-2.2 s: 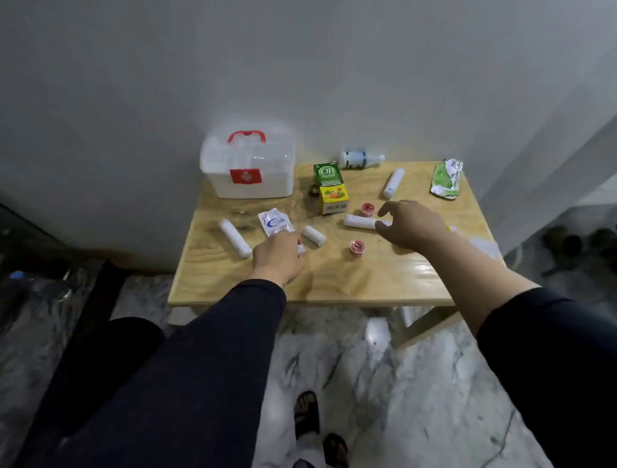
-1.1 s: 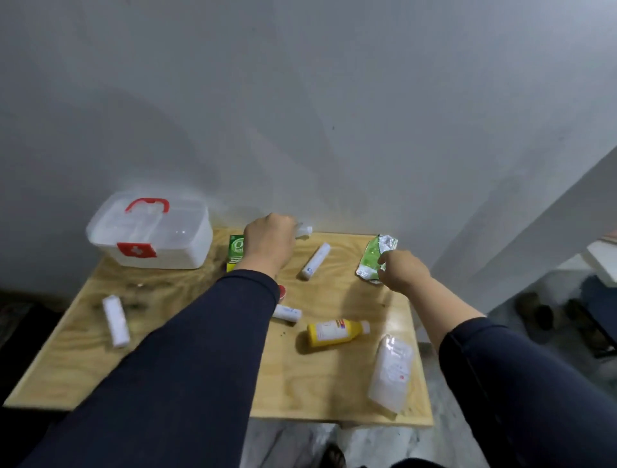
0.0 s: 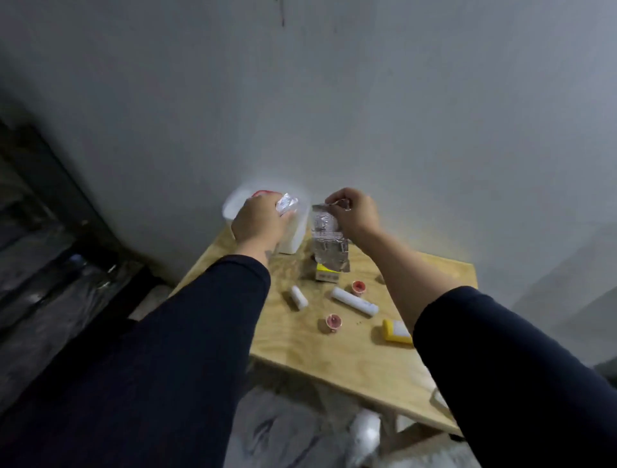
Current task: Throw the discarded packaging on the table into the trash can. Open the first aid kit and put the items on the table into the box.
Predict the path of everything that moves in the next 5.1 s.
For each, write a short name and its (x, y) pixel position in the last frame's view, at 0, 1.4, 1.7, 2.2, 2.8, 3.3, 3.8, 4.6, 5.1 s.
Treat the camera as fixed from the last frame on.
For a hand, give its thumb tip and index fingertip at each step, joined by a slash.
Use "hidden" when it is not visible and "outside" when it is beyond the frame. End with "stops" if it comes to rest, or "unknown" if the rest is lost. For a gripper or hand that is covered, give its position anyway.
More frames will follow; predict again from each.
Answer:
white paper sachet wrapper: (286, 204) (46, 349) hidden hidden hidden hidden hidden hidden hidden
green and silver foil wrapper: (330, 238) (67, 339) (77, 359) hidden hidden hidden hidden hidden hidden
first aid kit with clear lid and red latch: (260, 201) (260, 201) (260, 201) (260, 201) (260, 201) (264, 212) stops
left hand: (294, 208)/(286, 208) (40, 351)/(45, 354) (59, 357)/(60, 351) (70, 269)/(81, 261) (201, 221)/(215, 202) (233, 217)/(244, 191) (235, 219)/(244, 191) (243, 210)/(252, 196) (246, 223)/(252, 195)
right hand: (330, 208)/(328, 205) (79, 328)/(75, 327) (90, 340)/(84, 338) (97, 269)/(104, 259) (232, 232)/(237, 214) (252, 230)/(256, 201) (247, 234)/(252, 205) (262, 220)/(273, 200) (263, 223)/(265, 214)

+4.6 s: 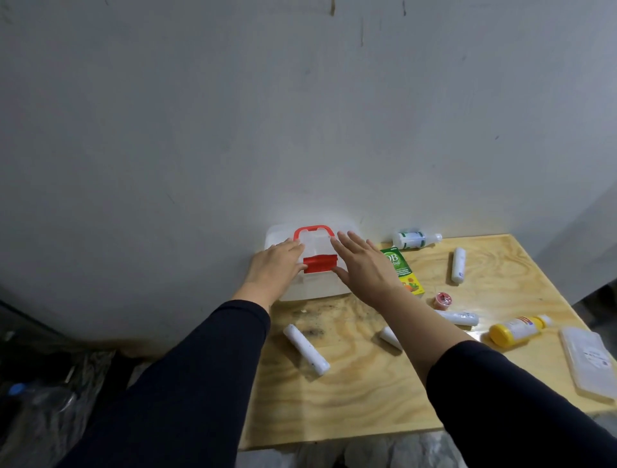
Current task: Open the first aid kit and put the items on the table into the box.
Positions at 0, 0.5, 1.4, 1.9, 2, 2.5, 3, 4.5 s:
left hand: (304, 260)/(303, 237) (303, 272)/(299, 235) (296, 274)/(299, 233) (293, 275)/(297, 235) (293, 274)/(297, 234) (304, 267)/(302, 224) (295, 224)/(299, 194) (311, 277)/(299, 254)
right hand: (333, 264)/(334, 234) (332, 267)/(325, 254) (323, 271)/(317, 258) (324, 270)/(314, 258) (322, 269)/(313, 260) (318, 260)/(313, 245) (337, 261)/(360, 237) (394, 288)/(413, 274)

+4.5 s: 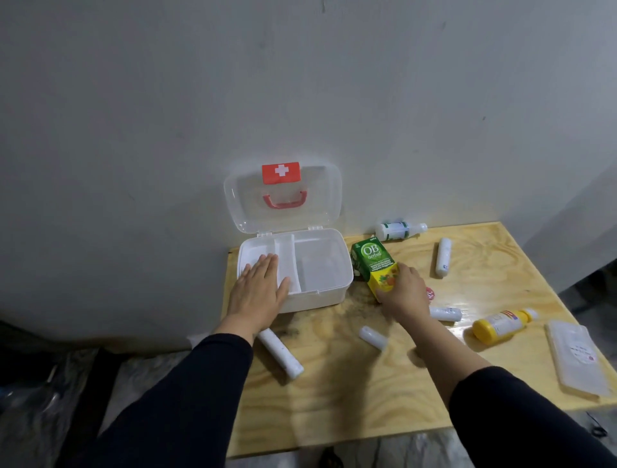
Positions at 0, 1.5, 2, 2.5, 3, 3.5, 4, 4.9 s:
green and yellow OB Herbal box: (377, 266) (306, 272) stops
clear flat plastic bottle: (576, 357) (576, 357) (576, 357) (581, 354) (596, 333) (464, 242) (328, 250) (306, 257)
left hand: (284, 276)/(272, 251) (289, 272)/(275, 250) (436, 289)/(438, 277) (537, 325)/(524, 313) (529, 315)/(518, 306) (422, 266)/(414, 257) (315, 276)/(284, 244) (305, 281)/(273, 250)
right hand: (374, 285)/(395, 269) (323, 258)/(316, 238) (488, 296)/(489, 280) (577, 372)/(604, 375) (594, 352)/(610, 346) (481, 266)/(484, 236) (345, 258)/(342, 233) (310, 257)/(302, 244)

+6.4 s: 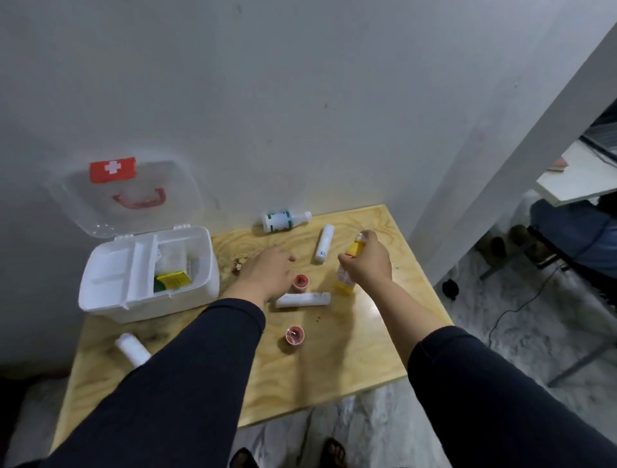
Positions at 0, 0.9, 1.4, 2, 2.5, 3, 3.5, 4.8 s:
yellow bottle with white cap: (351, 262) (184, 240) (194, 244) stops
white bottle with green label: (284, 221) (284, 221) (284, 221) (284, 221) (282, 221) (285, 216) (203, 218) hidden
left hand: (289, 266)/(295, 254) (178, 274)/(152, 245) (165, 249)/(165, 235) (267, 229)/(265, 227) (267, 245)/(260, 241) (262, 233)/(258, 227) (189, 258)/(187, 248) (216, 243)/(218, 214)
right hand: (342, 254)/(359, 235) (180, 251)/(178, 221) (183, 232)/(186, 217) (311, 219)/(305, 210) (310, 222)/(298, 211) (289, 208)/(282, 198) (201, 197)/(199, 177) (264, 237)/(258, 229)

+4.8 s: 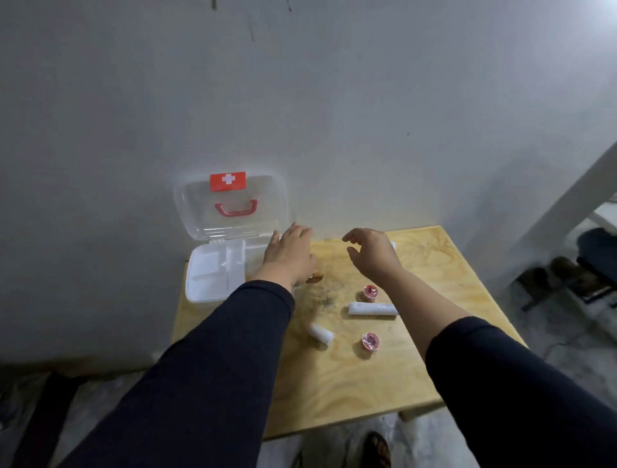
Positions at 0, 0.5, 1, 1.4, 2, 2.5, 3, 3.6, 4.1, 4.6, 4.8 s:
white gauze roll: hidden (392, 252) (380, 252) (363, 299) (355, 286) (273, 237) (253, 255) (258, 258) (266, 278) stops
long white gauze roll: (372, 309) (372, 309) (372, 309) (360, 310) (346, 294) (263, 248) (240, 261) (252, 267) (255, 272) stops
short white gauze roll: (321, 334) (321, 334) (321, 334) (321, 334) (321, 334) (321, 334) (321, 334) (321, 334) (321, 334) (278, 331) hidden
left hand: (311, 249)/(309, 223) (352, 269)/(350, 265) (348, 280)/(346, 277) (345, 303)/(343, 295) (314, 321)/(311, 309) (260, 285)/(250, 266) (240, 290)/(216, 271) (230, 291)/(212, 272) stops
right hand: (352, 246)/(344, 239) (392, 260)/(396, 250) (383, 252)/(385, 243) (380, 299)/(365, 290) (361, 292)/(360, 282) (270, 249)/(272, 231) (252, 266)/(254, 249) (259, 263)/(252, 243) (305, 299)/(300, 287) (277, 328)/(269, 322) (225, 337)/(236, 330)

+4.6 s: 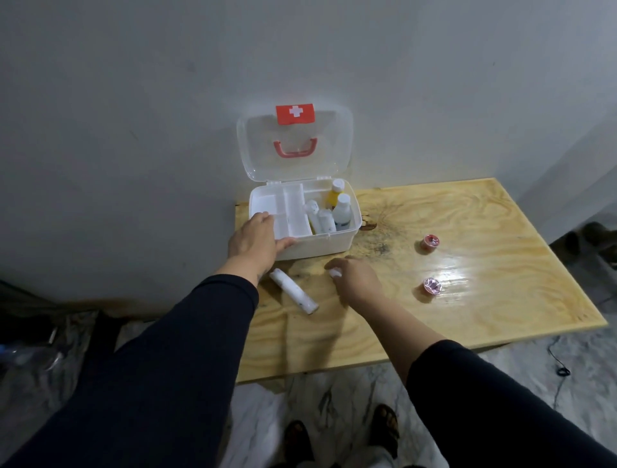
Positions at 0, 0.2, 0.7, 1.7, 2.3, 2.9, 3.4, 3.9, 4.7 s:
long white gauze roll: (294, 290) (291, 290) (320, 268) hidden hidden (293, 212) (293, 212) hidden hidden
short white gauze roll: (335, 274) hidden hidden (271, 211) (270, 216) (268, 221) stops
small red tape roll: (430, 242) (430, 242) (430, 242) (430, 242) (430, 242) (430, 242) (407, 207) (377, 163) (259, 195)
left hand: (295, 234)/(270, 211) (294, 233)/(269, 209) (294, 234)/(268, 208) (292, 234)/(252, 198) (357, 195)/(351, 186) (409, 261)/(402, 255) (414, 246)/(405, 240) (354, 183)/(348, 176) (284, 237)/(254, 196)
right hand: (337, 271)/(327, 265) (289, 277)/(295, 271) (321, 274)/(324, 266) (285, 207)/(263, 174) (380, 198)/(370, 198) (432, 264)/(424, 253) (436, 239)/(424, 236) (377, 162)/(369, 155) (258, 196)/(253, 182)

